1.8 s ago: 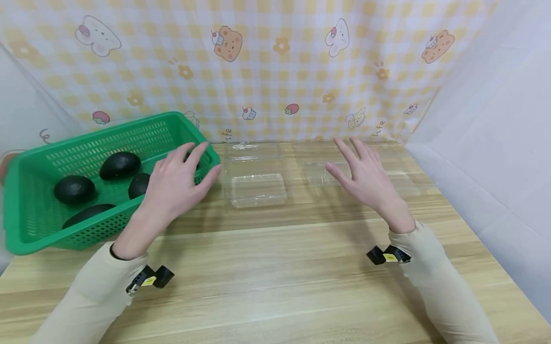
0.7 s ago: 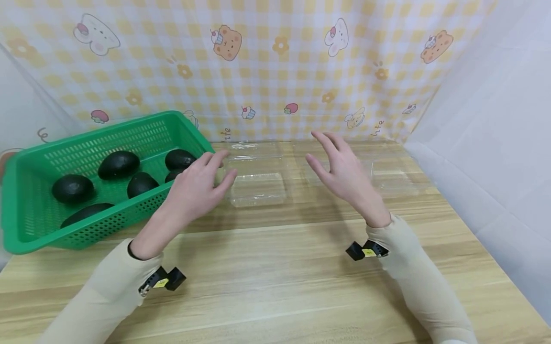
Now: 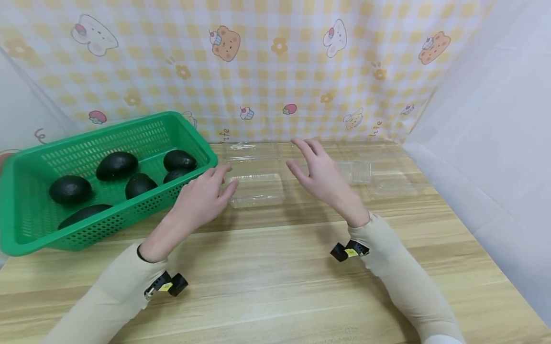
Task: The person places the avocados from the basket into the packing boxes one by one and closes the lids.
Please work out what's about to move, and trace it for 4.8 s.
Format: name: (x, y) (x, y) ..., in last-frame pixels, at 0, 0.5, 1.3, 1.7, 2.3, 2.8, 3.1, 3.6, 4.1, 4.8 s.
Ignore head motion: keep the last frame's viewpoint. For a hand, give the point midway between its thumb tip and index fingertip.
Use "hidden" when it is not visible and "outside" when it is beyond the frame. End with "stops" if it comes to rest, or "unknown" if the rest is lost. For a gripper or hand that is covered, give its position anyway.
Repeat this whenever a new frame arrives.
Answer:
clear plastic clamshell box: (255, 176) (255, 176) (255, 176) (255, 176) (255, 178) (256, 183) (258, 185) (259, 189) stops
left hand: (230, 174) (225, 176) (217, 192) (217, 192) (218, 196) (221, 197) (221, 199) (222, 205) (224, 211) (222, 205)
right hand: (286, 150) (277, 158) (285, 174) (288, 183) (291, 188) (288, 189) (289, 184) (292, 189) (293, 193) (293, 195)

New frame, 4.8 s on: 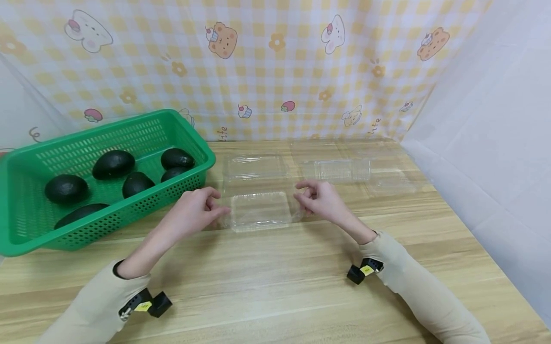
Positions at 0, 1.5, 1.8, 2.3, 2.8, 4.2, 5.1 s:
left hand: (220, 204) (197, 157) (188, 147) (180, 142) (178, 140) (175, 170) (169, 174)

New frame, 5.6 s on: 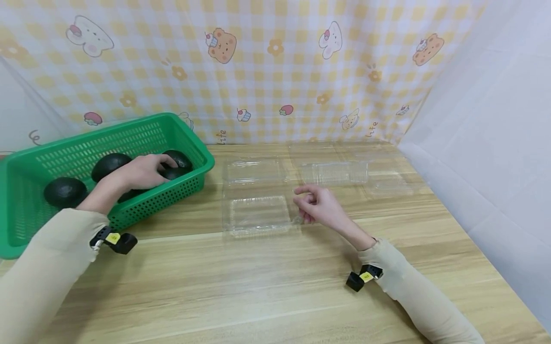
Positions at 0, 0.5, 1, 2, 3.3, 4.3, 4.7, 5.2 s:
dark green avocado: (173, 173) (180, 169) (182, 164) (192, 151) (231, 171) (254, 190) (261, 196) (267, 202)
left hand: (168, 174) (173, 167) (177, 162) (188, 149) (227, 169) (252, 189) (259, 195) (264, 203)

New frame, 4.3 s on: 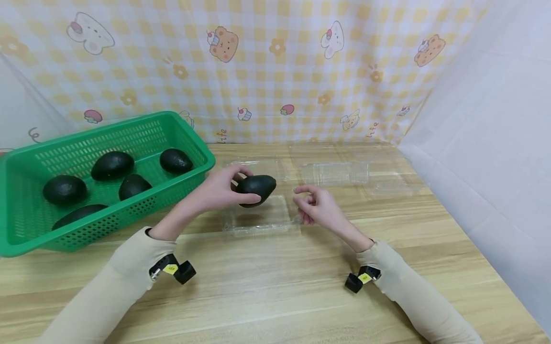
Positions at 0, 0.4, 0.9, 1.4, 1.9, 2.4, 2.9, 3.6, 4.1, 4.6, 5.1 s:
dark green avocado: (255, 189) (262, 196) (267, 202) (272, 205) (277, 208) stops
left hand: (253, 188) (260, 195) (265, 203) (271, 205) (268, 204) (269, 204) (266, 201) (260, 185) (240, 164) (221, 147) (205, 129)

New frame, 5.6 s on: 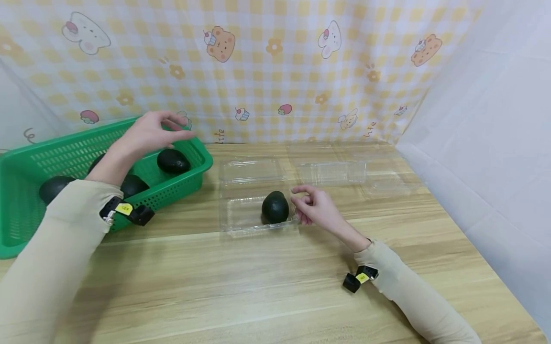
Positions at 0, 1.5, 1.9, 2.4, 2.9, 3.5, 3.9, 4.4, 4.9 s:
left hand: (187, 127) (174, 149) (173, 158) (176, 168) (179, 172) (179, 171) (180, 168) (181, 164) (183, 159)

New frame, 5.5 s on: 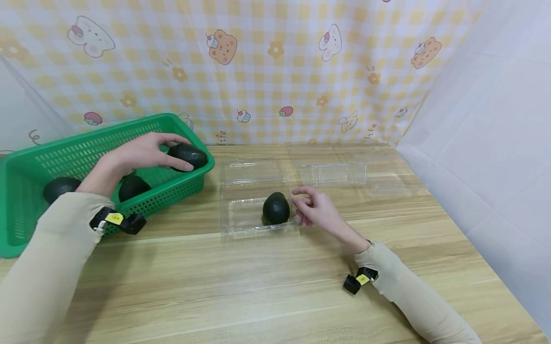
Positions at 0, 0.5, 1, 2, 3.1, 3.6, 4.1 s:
dark green avocado: (188, 157) (199, 152) (211, 157) (232, 172) (248, 200) (247, 205) (248, 211)
left hand: (187, 155) (199, 150) (212, 156) (232, 172) (250, 201) (248, 207) (248, 212)

